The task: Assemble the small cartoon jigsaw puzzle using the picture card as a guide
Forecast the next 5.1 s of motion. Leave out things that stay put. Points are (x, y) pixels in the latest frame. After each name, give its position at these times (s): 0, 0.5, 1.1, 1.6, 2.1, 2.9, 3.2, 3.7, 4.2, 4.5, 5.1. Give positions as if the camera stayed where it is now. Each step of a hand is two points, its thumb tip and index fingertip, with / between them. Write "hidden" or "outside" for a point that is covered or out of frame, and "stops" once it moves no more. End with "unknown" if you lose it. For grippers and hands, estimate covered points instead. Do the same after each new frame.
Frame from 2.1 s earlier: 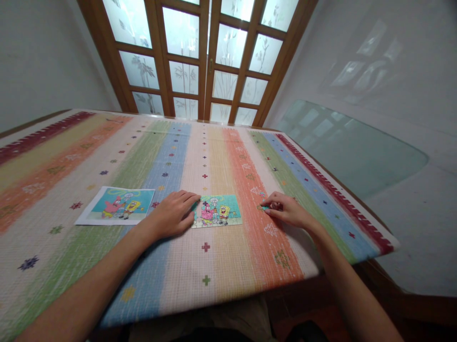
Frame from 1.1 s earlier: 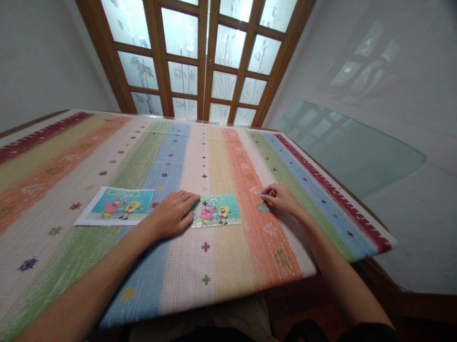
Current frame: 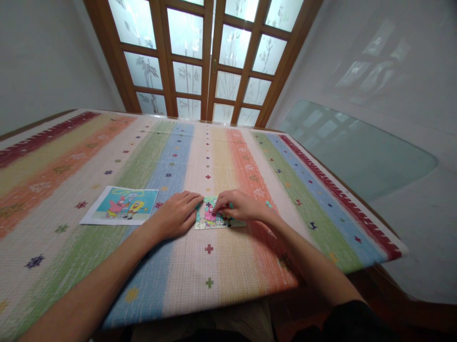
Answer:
small jigsaw piece: (215, 211) (216, 212) (205, 212) (207, 212) (206, 212) hidden hidden hidden hidden hidden hidden
small turquoise jigsaw piece: hidden hidden hidden hidden hidden (264, 199) (267, 202) (268, 201) (264, 209) (265, 205) (206, 218)
left hand: (196, 211)/(205, 203) (196, 211)/(205, 202) (196, 211)/(204, 203) (196, 211)/(204, 204) (199, 210)/(203, 203) (191, 205)/(203, 204) (194, 203)/(200, 203) (196, 204)/(197, 206) (196, 207)/(195, 209) (196, 206)/(194, 210) (197, 209)/(193, 215)
right hand: (220, 211)/(213, 217) (222, 216)/(216, 218) (209, 218)/(202, 219) (211, 217)/(205, 217) (209, 217)/(204, 216) (265, 199)/(261, 201) (268, 206)/(262, 204) (265, 203)/(267, 204) (263, 213)/(263, 211) (259, 211)/(264, 211) (206, 219)/(208, 219)

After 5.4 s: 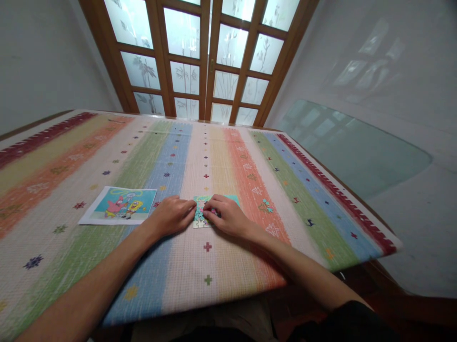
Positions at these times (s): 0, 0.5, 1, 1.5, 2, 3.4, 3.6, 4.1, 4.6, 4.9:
small turquoise jigsaw piece: (269, 210) (270, 209) (270, 209) (270, 210) (249, 210) (218, 207) (211, 204) (208, 203) stops
left hand: (196, 208)/(193, 213) (203, 217)/(199, 216) (203, 216)/(202, 215) (204, 219)/(201, 214) (201, 219)/(201, 214) (203, 218)/(195, 225) (203, 218)/(197, 224) (202, 218)/(200, 214) (203, 216)/(205, 209) (204, 215)/(205, 209)
right hand: (204, 213)/(204, 216) (262, 195)/(260, 197) (272, 210)/(271, 212) (270, 212)/(274, 213) (249, 211)/(250, 213) (223, 213)/(218, 211) (217, 209)/(209, 209) (212, 206)/(208, 207) (214, 207)/(207, 209) (213, 210)/(210, 214)

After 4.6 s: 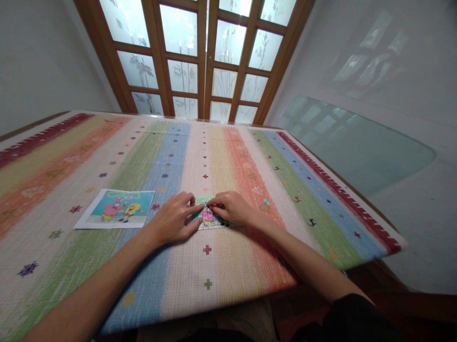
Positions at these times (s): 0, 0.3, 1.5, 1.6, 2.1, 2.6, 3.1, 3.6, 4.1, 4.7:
small turquoise jigsaw piece: (266, 202) (266, 202) (265, 200) (266, 200) (263, 199) (220, 201) (201, 202) hidden hidden hidden
left hand: (202, 218)/(204, 211) (203, 217)/(204, 211) (202, 218)/(207, 206) (202, 217)/(206, 205) (201, 217)/(205, 199) (201, 217)/(205, 199) (201, 217)/(204, 199) (201, 215)/(201, 201) (198, 208)/(196, 207) (195, 202)/(199, 201)
right hand: (213, 208)/(207, 210) (212, 211)/(209, 215) (267, 203)/(261, 201) (266, 203)/(260, 201) (263, 201)/(262, 200) (220, 204)/(219, 203) (202, 206)/(200, 205) (213, 202)/(211, 203) (237, 195)/(235, 198) (236, 198)/(234, 201)

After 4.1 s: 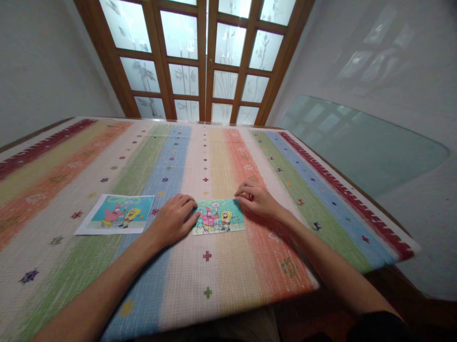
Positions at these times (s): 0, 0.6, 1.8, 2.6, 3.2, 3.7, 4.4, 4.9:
left hand: (199, 212)/(197, 212) (195, 207)/(199, 206) (200, 209)/(200, 209) (211, 223)/(215, 209) (215, 228)/(220, 205) (213, 215)/(216, 192) (201, 226)/(199, 189) (166, 186)/(166, 178)
right hand: (238, 199)/(236, 202) (237, 202)/(236, 205) (238, 202)/(235, 205) (235, 224)/(232, 207) (223, 227)/(218, 201) (219, 228)/(213, 200) (232, 237)/(223, 196) (245, 195)/(238, 181)

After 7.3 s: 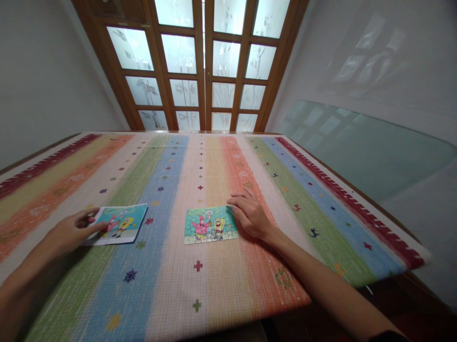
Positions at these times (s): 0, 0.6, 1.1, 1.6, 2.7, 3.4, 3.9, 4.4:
cartoon picture card: hidden hidden (132, 205) (203, 194) (210, 186) (209, 187) (208, 192) (209, 192)
right hand: (234, 207)/(225, 207) (234, 207)/(225, 208) (232, 208)/(225, 210) (223, 212)/(219, 200) (230, 196)/(227, 181) (228, 199)/(224, 199) stops

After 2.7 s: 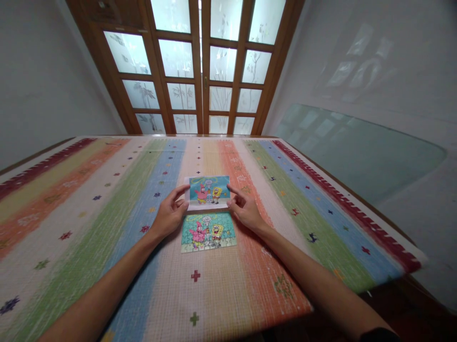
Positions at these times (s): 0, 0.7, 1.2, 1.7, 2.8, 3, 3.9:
left hand: (190, 202)/(190, 188) (188, 203)/(190, 202) (189, 206)/(191, 208) (186, 206)/(188, 207) (183, 247)/(187, 219) (183, 247)/(189, 221) (199, 243)/(209, 231)
right hand: (228, 202)/(225, 186) (226, 205)/(222, 204) (227, 207)/(222, 208) (228, 208)/(223, 208) (232, 247)/(227, 216) (231, 248)/(224, 221) (222, 242)/(211, 231)

